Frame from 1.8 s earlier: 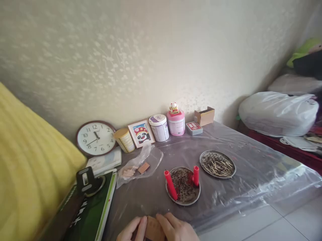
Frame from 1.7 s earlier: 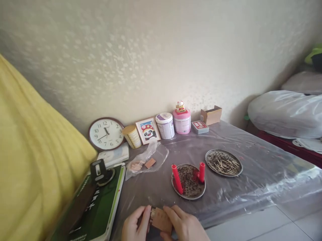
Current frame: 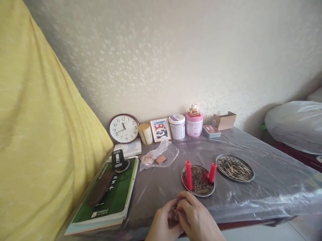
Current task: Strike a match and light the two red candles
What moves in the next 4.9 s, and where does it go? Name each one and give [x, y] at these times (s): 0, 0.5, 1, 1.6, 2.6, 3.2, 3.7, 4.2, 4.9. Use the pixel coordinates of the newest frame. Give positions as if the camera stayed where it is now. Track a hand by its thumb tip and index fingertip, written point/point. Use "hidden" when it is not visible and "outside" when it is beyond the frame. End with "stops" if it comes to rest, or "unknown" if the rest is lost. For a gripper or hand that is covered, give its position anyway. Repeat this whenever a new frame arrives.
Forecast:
small brown cardboard matchbox: [174, 214] [183, 218] [168, 202] [162, 201] [169, 203] [168, 196] [166, 195] [168, 196] [154, 190]
wooden match: hidden [187, 196] [187, 194] [184, 198] [174, 200] [186, 189] [187, 185] [181, 194] [182, 188]
left hand: [189, 225]/[186, 203] [189, 224]/[185, 202] [171, 203]/[169, 197] [161, 196]/[160, 193] [165, 201]/[169, 195] [162, 199]/[164, 192] [161, 201]/[162, 191] [163, 204]/[163, 191] [154, 196]/[152, 188]
right hand: [184, 212]/[178, 215] [189, 189]/[188, 196] [189, 189]/[188, 194] [183, 192]/[183, 195] [177, 202]/[174, 207] [187, 188]/[186, 192] [192, 185]/[189, 188] [187, 196]/[185, 197] [187, 187]/[184, 190]

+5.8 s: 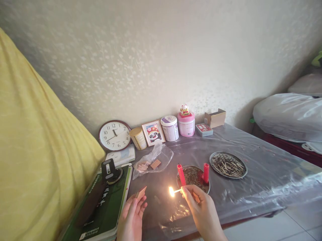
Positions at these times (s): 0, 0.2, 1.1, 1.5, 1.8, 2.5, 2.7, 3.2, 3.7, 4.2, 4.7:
wooden match: [177, 191] [177, 191] [177, 191] [176, 187] [175, 181] [188, 163] [186, 163] [185, 164] [185, 164] [186, 164] [201, 162]
right hand: [183, 187]/[181, 195] [183, 188]/[181, 196] [182, 188]/[181, 193] [182, 186]/[179, 189] [184, 183]/[182, 185] [195, 165]/[194, 168] [193, 165]/[191, 168] [192, 165]/[190, 170] [191, 165]/[190, 170] [193, 165]/[192, 170] [208, 163]/[207, 168]

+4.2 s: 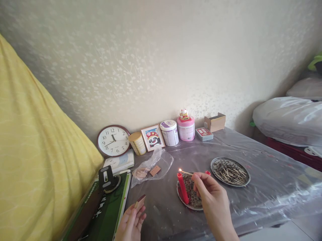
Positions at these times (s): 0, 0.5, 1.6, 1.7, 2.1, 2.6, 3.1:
wooden match: [186, 172] [202, 170] [212, 171] stops
right hand: [194, 173]/[192, 179] [209, 172]/[208, 176] [218, 170]/[219, 180] [219, 170]/[219, 180] [221, 170]/[222, 182] stops

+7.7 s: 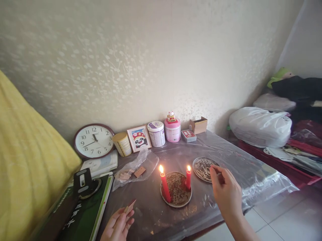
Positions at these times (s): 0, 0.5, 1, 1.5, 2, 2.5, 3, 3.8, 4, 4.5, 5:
small brown cardboard matchbox: hidden [140, 214] [146, 212] [146, 214] [145, 215] [147, 218] [148, 220] [147, 217] [149, 218] [151, 222] [153, 219]
right hand: [211, 171]/[210, 171] [152, 232]/[147, 205] [157, 216]/[150, 215] [153, 210]/[152, 204] [152, 219]/[150, 204] [151, 211]/[154, 212] [153, 215]/[153, 220] [156, 221]/[153, 206] [159, 222]/[154, 203] [163, 228]/[151, 210] [163, 225]/[154, 210]

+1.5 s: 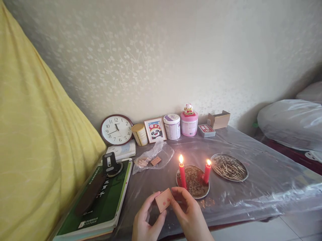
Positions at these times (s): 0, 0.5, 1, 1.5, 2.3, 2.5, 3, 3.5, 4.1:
small brown cardboard matchbox: [164, 199] [163, 200] [165, 203] [166, 205] [165, 202] [167, 204] [169, 207] [170, 204] [171, 204]
left hand: [162, 208]/[159, 194] [161, 206]/[160, 195] [166, 210]/[162, 196] [167, 211]/[163, 199] [166, 208]/[161, 197] [167, 210]/[163, 198] [170, 214]/[167, 199] [163, 202]/[164, 210] [168, 213]/[163, 192]
right hand: [171, 197]/[169, 192] [170, 205]/[167, 191] [169, 198]/[171, 199] [171, 201]/[170, 206] [173, 207]/[170, 193] [176, 209]/[171, 191] [180, 215]/[169, 196] [179, 212]/[171, 197] [182, 209]/[174, 197]

